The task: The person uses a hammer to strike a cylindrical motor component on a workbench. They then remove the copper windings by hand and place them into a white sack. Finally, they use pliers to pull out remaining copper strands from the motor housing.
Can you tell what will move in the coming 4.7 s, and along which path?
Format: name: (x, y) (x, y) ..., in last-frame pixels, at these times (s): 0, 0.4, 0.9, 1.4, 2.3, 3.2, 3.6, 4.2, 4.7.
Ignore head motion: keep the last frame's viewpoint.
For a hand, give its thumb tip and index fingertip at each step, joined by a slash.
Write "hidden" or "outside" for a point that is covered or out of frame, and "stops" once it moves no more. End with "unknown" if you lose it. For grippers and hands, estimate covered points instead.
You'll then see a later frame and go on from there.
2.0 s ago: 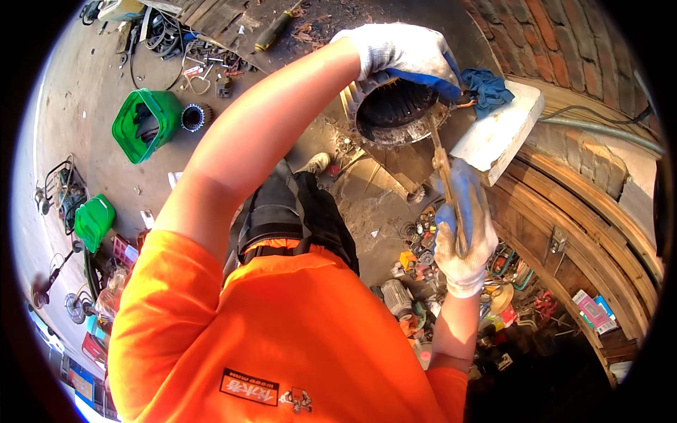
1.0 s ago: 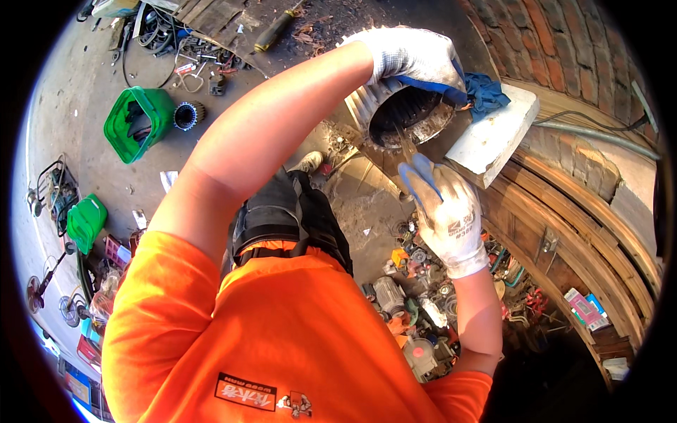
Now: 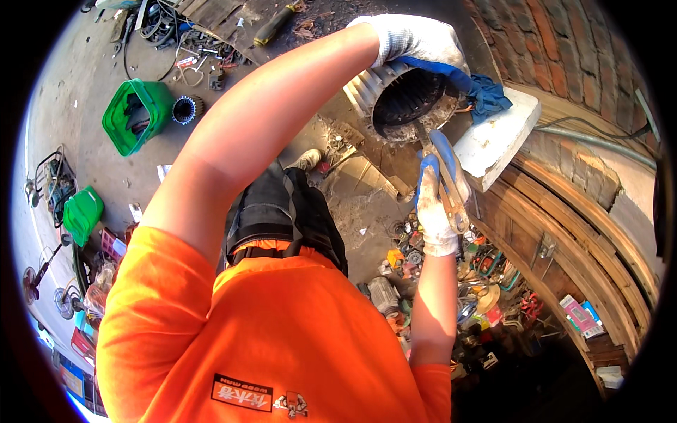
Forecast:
flat metal scraper with bolted blade: (442, 174) (427, 182) (417, 183) (429, 183) (404, 189) (443, 179) (410, 188) (404, 186) (449, 173)
left hand: (462, 83)/(453, 77) (466, 94)/(458, 87) (468, 102)/(452, 88) (466, 106)/(446, 92) (468, 111)/(449, 94) (461, 95)/(448, 79) unknown
right hand: (429, 160)/(438, 139) (417, 171)/(420, 138) (418, 175)/(399, 142) (416, 174)/(410, 141) (409, 176)/(395, 144) (442, 174)/(443, 151) (409, 180)/(402, 148) (405, 176)/(401, 145) (446, 170)/(446, 152)

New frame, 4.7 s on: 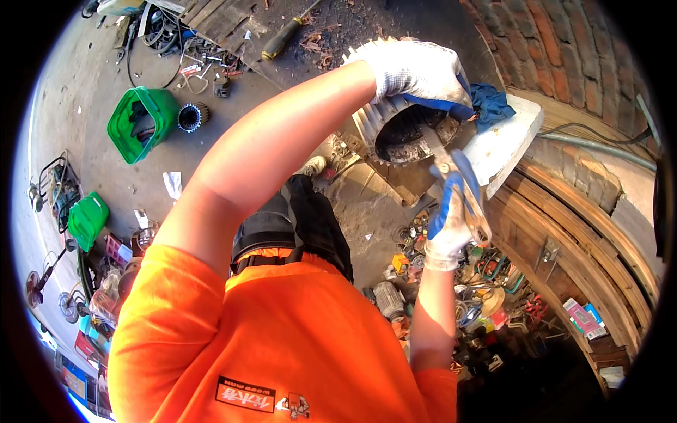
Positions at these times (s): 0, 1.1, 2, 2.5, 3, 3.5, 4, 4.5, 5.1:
flat metal scraper with bolted blade: (455, 184) (420, 189) (415, 195) (430, 185) (432, 205) (419, 194) (439, 180) (437, 204) (423, 184)
left hand: (473, 114)/(455, 99) (467, 114)/(454, 100) (467, 114)/(451, 101) (467, 117)/(451, 103) (469, 119)/(452, 99) (465, 112)/(451, 99) (465, 110)/(455, 98) (449, 100)/(456, 95) (468, 112)/(454, 99)
right hand: (452, 182)/(452, 163) (409, 180)/(412, 152) (413, 186)/(404, 156) (417, 174)/(421, 155) (418, 197)/(423, 172) (417, 186)/(406, 158) (428, 173)/(433, 155) (422, 189)/(429, 167) (409, 173)/(409, 148)

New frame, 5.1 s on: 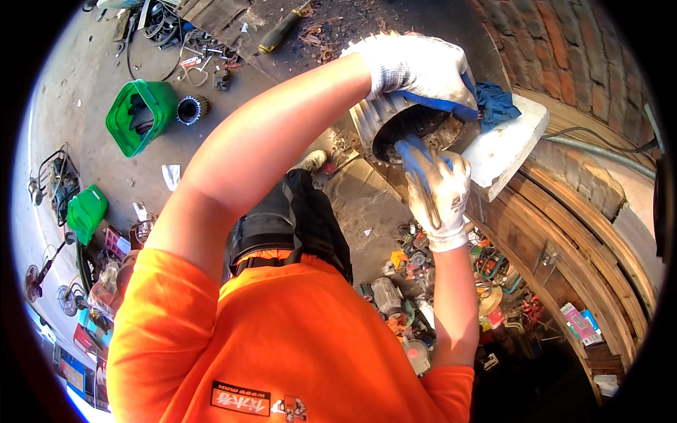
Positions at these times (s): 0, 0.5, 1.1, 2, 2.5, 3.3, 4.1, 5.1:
finned cylindrical motor housing: (406, 110) (394, 108) (385, 114) (383, 109) (383, 107) (379, 109) (386, 107) (406, 112)
flat metal scraper with bolted blade: (423, 185) (447, 204) (416, 211) (397, 203) (403, 187) (438, 212) (409, 193) (437, 201)
left hand: (472, 112)/(458, 97) (435, 90)/(446, 86) (407, 101)/(422, 86) (411, 104)/(427, 87) (418, 103)/(431, 87) (424, 100)/(435, 82) (437, 97)/(438, 81) (469, 116)/(455, 95)
right hand: (410, 174)/(410, 148) (455, 203)/(453, 175) (424, 213)/(430, 188) (394, 190)/(401, 172) (392, 166)/(398, 150) (440, 220)/(443, 187) (406, 192)/(414, 175) (430, 211)/(441, 181)

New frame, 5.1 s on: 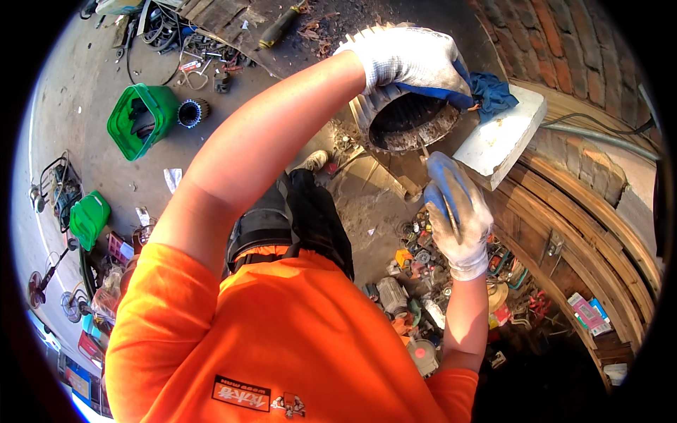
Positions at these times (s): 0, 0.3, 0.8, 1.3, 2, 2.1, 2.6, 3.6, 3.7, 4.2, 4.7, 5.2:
finned cylindrical motor housing: (404, 100) (404, 97) (402, 97) (404, 94) (405, 90) (405, 89) (405, 89) (397, 92) (397, 92) (399, 98) (414, 95) (419, 97)
flat metal scraper with bolted blade: (439, 185) (420, 189) (419, 175) (468, 171) (431, 173) (431, 172) (458, 163) (434, 170) (428, 172) (421, 166) (472, 176) (439, 185)
left hand: (466, 100)/(452, 82) (465, 96)/(451, 79) (467, 99)/(454, 85) (466, 87)/(450, 71) (470, 81)/(452, 69) (471, 80)/(453, 69) (468, 81)/(452, 71) (444, 81)/(449, 72) (444, 85)/(451, 72) (458, 98)/(451, 85) (481, 100)/(463, 88) (487, 107)/(464, 96)
right hand: (433, 196)/(442, 165) (422, 196)/(412, 162) (419, 183)/(414, 149) (476, 186)/(481, 159) (434, 179)/(421, 147) (433, 177)/(423, 145) (475, 180)/(472, 155) (440, 171)/(443, 152) (436, 171)/(438, 154) (409, 156)/(416, 137) (471, 186)/(473, 159) (439, 197)/(434, 164)

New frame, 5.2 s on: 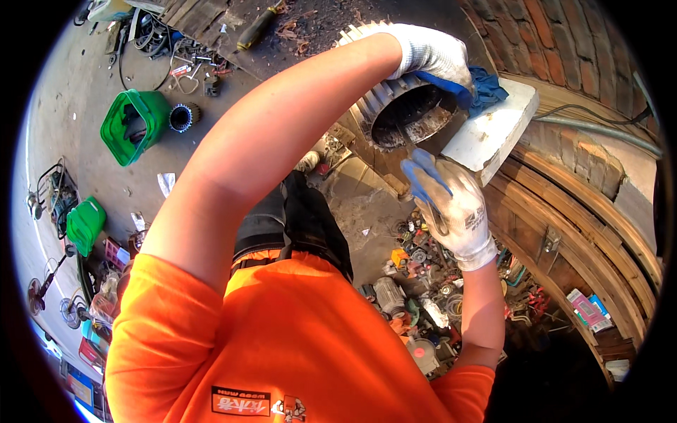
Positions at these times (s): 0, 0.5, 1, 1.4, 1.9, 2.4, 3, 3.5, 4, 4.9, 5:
flat metal scraper with bolted blade: (422, 183) (418, 175) (452, 164) (444, 171) (435, 166) (434, 165) (448, 157) (453, 154) (447, 161) (441, 162) (438, 165)
left hand: (472, 100)/(449, 89) (469, 100)/(449, 89) (469, 90)/(451, 82) (467, 81)/(453, 71) unknown
right hand: (423, 195)/(415, 161) (420, 185)/(409, 148) (460, 178)/(464, 155) (434, 154)/(441, 133) (427, 160)/(433, 131) (424, 162)/(432, 131) (437, 149)/(434, 120) (449, 151)/(434, 123) (438, 155)/(434, 124) (431, 157)/(430, 124) (428, 159)/(428, 125)

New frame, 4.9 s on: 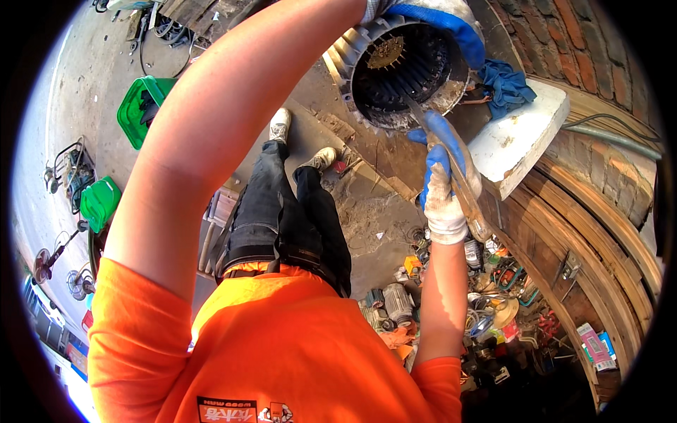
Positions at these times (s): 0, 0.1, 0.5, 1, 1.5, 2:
flat metal scraper with bolted blade: (450, 166) (445, 168) (429, 190) (430, 189) (444, 198) (418, 198)
right hand: (435, 158)/(440, 119) (432, 160)/(437, 121) (405, 164)/(428, 127) (405, 163)/(423, 125) (453, 193)/(452, 154) (420, 184)/(425, 157)

